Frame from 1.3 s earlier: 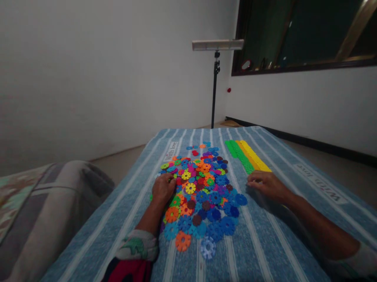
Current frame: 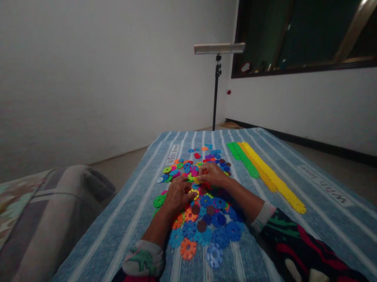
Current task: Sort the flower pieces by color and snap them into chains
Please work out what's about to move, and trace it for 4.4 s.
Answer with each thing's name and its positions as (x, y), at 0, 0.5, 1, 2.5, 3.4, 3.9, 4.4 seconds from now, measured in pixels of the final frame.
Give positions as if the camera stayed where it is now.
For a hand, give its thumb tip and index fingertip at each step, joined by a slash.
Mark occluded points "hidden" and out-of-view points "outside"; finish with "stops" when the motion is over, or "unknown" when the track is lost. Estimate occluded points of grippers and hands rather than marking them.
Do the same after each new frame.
yellow flower piece: (197, 180) (292, 193) (302, 204) (305, 204) hidden hidden hidden
yellow flower piece: (194, 194) (194, 190) (194, 190) (248, 196) hidden hidden hidden
left hand: (195, 194)/(191, 195) (196, 185)/(186, 193) (197, 186)/(185, 192) (217, 194)/(211, 195) (218, 195)/(211, 197) (216, 196)/(211, 199) (218, 197)/(211, 200)
right hand: (201, 178)/(202, 180) (291, 191)/(292, 195) (302, 199)/(302, 202) (252, 195)/(250, 199) (284, 202)/(284, 183) (275, 190)/(275, 181) (277, 188)/(274, 184)

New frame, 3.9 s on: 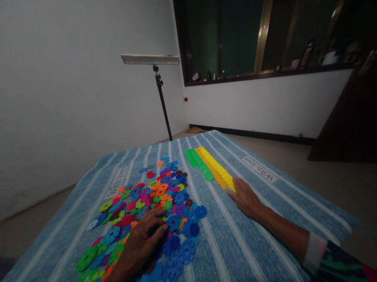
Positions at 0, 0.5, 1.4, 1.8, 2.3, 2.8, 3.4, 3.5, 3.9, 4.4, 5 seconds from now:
right hand: (230, 192)/(230, 182) (232, 189)/(230, 185) (230, 187)/(229, 184) (230, 186)/(229, 184) (229, 185)/(228, 182) (228, 185)/(227, 182) (228, 184)/(227, 181) (228, 184)/(226, 182) (228, 183)/(226, 180) (228, 183)/(226, 181) (234, 178)/(233, 174)

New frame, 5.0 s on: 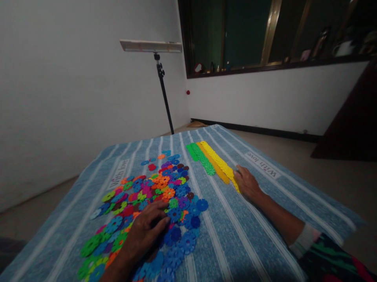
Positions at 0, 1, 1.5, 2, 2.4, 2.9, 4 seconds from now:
right hand: (235, 173)/(234, 168) (234, 185)/(231, 173) (234, 185)/(230, 174) (233, 184)/(232, 172) (240, 174)/(238, 169) (241, 173)/(240, 170) (242, 176)/(239, 171)

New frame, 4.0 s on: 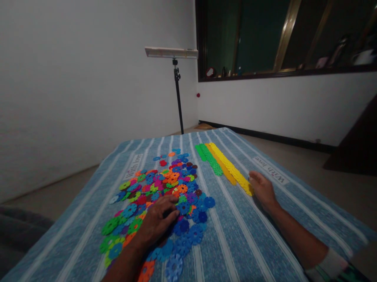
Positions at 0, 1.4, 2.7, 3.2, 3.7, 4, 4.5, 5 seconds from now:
yellow flower piece: hidden hidden hidden hidden (159, 175) (194, 184) (207, 198) (248, 191)
left hand: (177, 211)/(176, 217) (180, 220)/(177, 226) (155, 188)/(156, 191) (160, 184)/(161, 183) (157, 173)/(159, 171) (188, 181)/(189, 179) (207, 191)/(203, 182) (199, 188)/(198, 185)
right hand: (250, 178)/(247, 173) (199, 215)/(195, 208) (199, 218)/(194, 209) (200, 216)/(193, 208) (198, 210)/(193, 203) (202, 196)/(199, 183) (205, 200)/(201, 196) (245, 190)/(251, 189)

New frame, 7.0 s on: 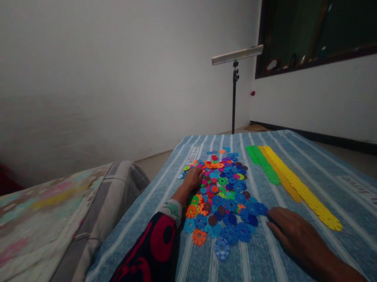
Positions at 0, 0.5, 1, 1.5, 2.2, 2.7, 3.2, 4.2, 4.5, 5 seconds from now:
dark yellow flower piece: (297, 198) hidden hidden hidden hidden hidden (237, 168) (281, 195) (299, 194) (298, 195)
left hand: (202, 173)/(202, 177) (221, 187)/(218, 189) (232, 177)/(228, 174) (210, 181)/(208, 182) (220, 189)/(219, 187) (217, 170)/(216, 171) (228, 170)/(229, 171) (269, 192)/(270, 195) (257, 189)/(258, 193) (255, 192)/(257, 196)
right hand: (269, 221)/(267, 222) (258, 215)/(255, 212) (259, 216)/(256, 211) (259, 215)/(254, 212) (260, 215)/(253, 212) (260, 213)/(255, 213) (260, 206)/(258, 207) (281, 196)/(281, 197) (296, 195)/(297, 192) (297, 196)/(299, 196)

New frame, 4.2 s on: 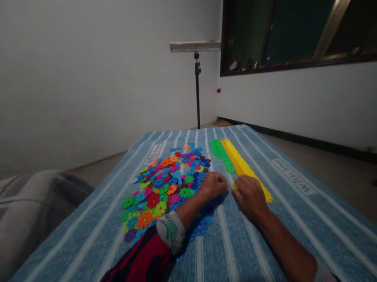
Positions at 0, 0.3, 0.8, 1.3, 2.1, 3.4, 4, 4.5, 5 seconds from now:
dark yellow flower piece: (235, 187) (249, 183) (249, 184) (251, 184) (254, 185) (253, 184) (249, 182) (247, 180) (248, 185)
left hand: (226, 186)/(227, 188) (216, 185)/(217, 188) (215, 188)/(216, 192) (214, 190)/(215, 194) (214, 191)/(215, 196) (214, 191)/(216, 195) (214, 191)/(216, 195) (214, 192)/(216, 196) (206, 184)/(208, 189)
right hand: (236, 187)/(236, 188) (247, 184)/(248, 182) (248, 185)/(250, 184) (248, 187)/(249, 181) (254, 187)/(252, 184) (254, 186)/(251, 182) (248, 185)/(249, 183) (245, 182)/(246, 177) (242, 186)/(244, 180)

